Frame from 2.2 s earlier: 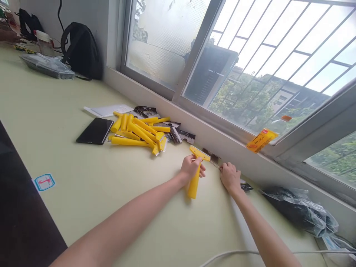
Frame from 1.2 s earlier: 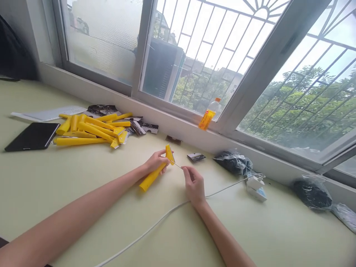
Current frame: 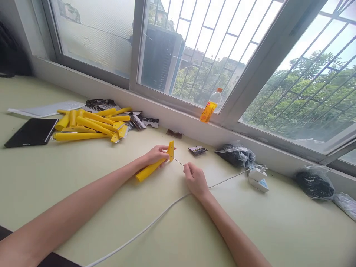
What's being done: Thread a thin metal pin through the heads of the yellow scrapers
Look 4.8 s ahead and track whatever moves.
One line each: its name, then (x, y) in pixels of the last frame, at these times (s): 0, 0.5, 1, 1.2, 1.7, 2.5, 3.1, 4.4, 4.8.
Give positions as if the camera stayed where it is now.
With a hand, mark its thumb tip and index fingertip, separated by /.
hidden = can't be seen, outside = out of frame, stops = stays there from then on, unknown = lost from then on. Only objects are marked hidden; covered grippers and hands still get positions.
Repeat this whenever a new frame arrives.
left hand: (169, 159)/(176, 149) (169, 158)/(176, 149) (169, 159)/(176, 149) (169, 160)/(177, 150) (170, 159)/(173, 157) (168, 160)/(168, 159) stops
right hand: (186, 164)/(188, 174) (186, 166)/(183, 172) (187, 163)/(185, 170) (188, 164)/(183, 163) (188, 163)/(186, 168) (186, 163)/(186, 170) (188, 162)/(187, 170) (186, 163)/(186, 170) (185, 164)/(183, 166)

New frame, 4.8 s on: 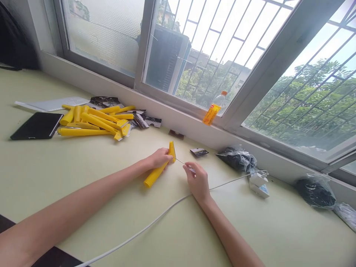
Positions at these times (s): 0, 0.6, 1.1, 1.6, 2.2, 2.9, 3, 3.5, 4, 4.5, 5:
yellow plastic scraper: (161, 166) (161, 166) (162, 165) (160, 165) (154, 158) (156, 164) stops
left hand: (171, 161)/(170, 159) (171, 161)/(170, 159) (171, 161)/(170, 158) (173, 159)/(171, 158) (172, 147)/(169, 149) (171, 157)/(169, 157) (170, 157)/(169, 157) (170, 157)/(169, 159) (170, 159)/(168, 160) stops
right hand: (186, 166)/(184, 167) (186, 165)/(187, 172) (186, 166)/(187, 170) (187, 165)/(187, 169) (186, 166)/(186, 171) (191, 164)/(189, 166) (191, 164)/(190, 166) (186, 167)/(183, 167) (185, 167)/(182, 169) (183, 167)/(183, 174) (183, 167)/(184, 174)

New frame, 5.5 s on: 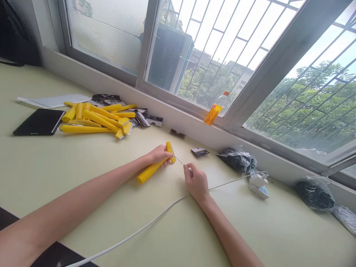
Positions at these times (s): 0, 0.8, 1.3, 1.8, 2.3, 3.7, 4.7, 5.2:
yellow plastic scraper: (157, 163) (157, 163) (157, 163) (157, 163) (157, 163) (153, 157) (159, 165) (159, 166)
left hand: (171, 158)/(169, 160) (171, 158)/(169, 160) (171, 158)/(170, 159) (170, 158)/(169, 160) (171, 159)/(169, 159) (166, 139)/(166, 143) (175, 148)/(177, 153) (175, 150)/(178, 153)
right hand: (184, 167)/(184, 172) (184, 169)/(182, 174) (184, 170)/(182, 176) (184, 169)/(182, 175) (183, 168)/(181, 173) (186, 164)/(183, 164) (189, 161)/(186, 163) (190, 161)/(187, 163)

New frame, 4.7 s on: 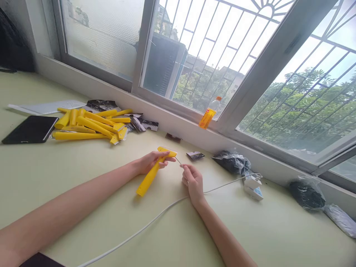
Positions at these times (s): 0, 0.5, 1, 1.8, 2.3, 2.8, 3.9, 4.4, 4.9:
yellow plastic scraper: (154, 171) (154, 171) (158, 177) (169, 183) (171, 182) (170, 182) (170, 184) (167, 175) (167, 169)
thin metal pin tool: (182, 165) (182, 165) (185, 161) (186, 164) (188, 163) (188, 163) (186, 163) (167, 171) (162, 174)
left hand: (170, 153)/(172, 158) (171, 155)/(173, 158) (176, 165)/(176, 166) (180, 167)/(182, 169) (179, 161)/(182, 168) (178, 157)/(185, 170) (182, 170)/(182, 169) (173, 160)/(171, 159) (172, 154)/(171, 159)
right hand: (184, 166)/(181, 168) (186, 166)/(182, 167) (188, 164)/(185, 166) (185, 165)/(186, 169) (187, 165)/(188, 169) (187, 165)/(187, 168) (185, 165)/(186, 168) (164, 182)/(169, 177) (165, 187)/(167, 180)

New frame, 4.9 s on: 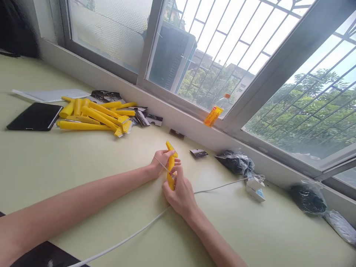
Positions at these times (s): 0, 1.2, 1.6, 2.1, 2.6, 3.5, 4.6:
yellow plastic scraper: (171, 165) (181, 166) (181, 165) (180, 166) (178, 166) (178, 166) (172, 169)
thin metal pin tool: (166, 169) (189, 164) (188, 165) (186, 165) (181, 167) (181, 167) (166, 173)
left hand: (177, 150)/(175, 155) (176, 148)/(180, 156) (176, 148)/(181, 155) (177, 153)/(180, 156) (176, 153)/(176, 156) (175, 164)/(179, 153) (180, 157)/(178, 158)
right hand: (168, 182)/(171, 176) (181, 177)/(180, 172) (181, 177)/(179, 172) (179, 178)/(177, 173) (176, 181)/(174, 175) (176, 181)/(174, 176) (169, 185)/(164, 178)

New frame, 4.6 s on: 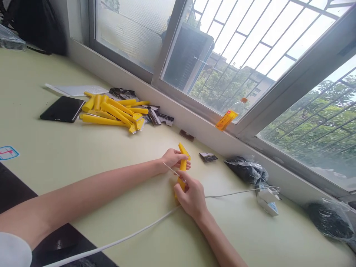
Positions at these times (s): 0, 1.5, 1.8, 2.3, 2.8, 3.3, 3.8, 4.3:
yellow plastic scraper: (182, 169) (172, 165) (172, 166) (172, 167) (173, 167) (173, 171) stops
thin metal pin tool: (176, 173) (201, 164) (203, 166) (202, 167) (202, 167) (204, 168) (201, 165) (202, 164)
left hand: (191, 158)/(189, 159) (185, 157)/(181, 159) (187, 160)/(182, 161) (188, 165)/(183, 165) (188, 165)/(183, 165) (187, 169)/(183, 168) stops
right hand: (179, 185)/(174, 178) (208, 168)/(205, 165) (212, 169)/(207, 168) (211, 168)/(206, 169) (211, 169)/(206, 169) (215, 166)/(213, 161) (209, 163)/(205, 160) (215, 161)/(206, 159)

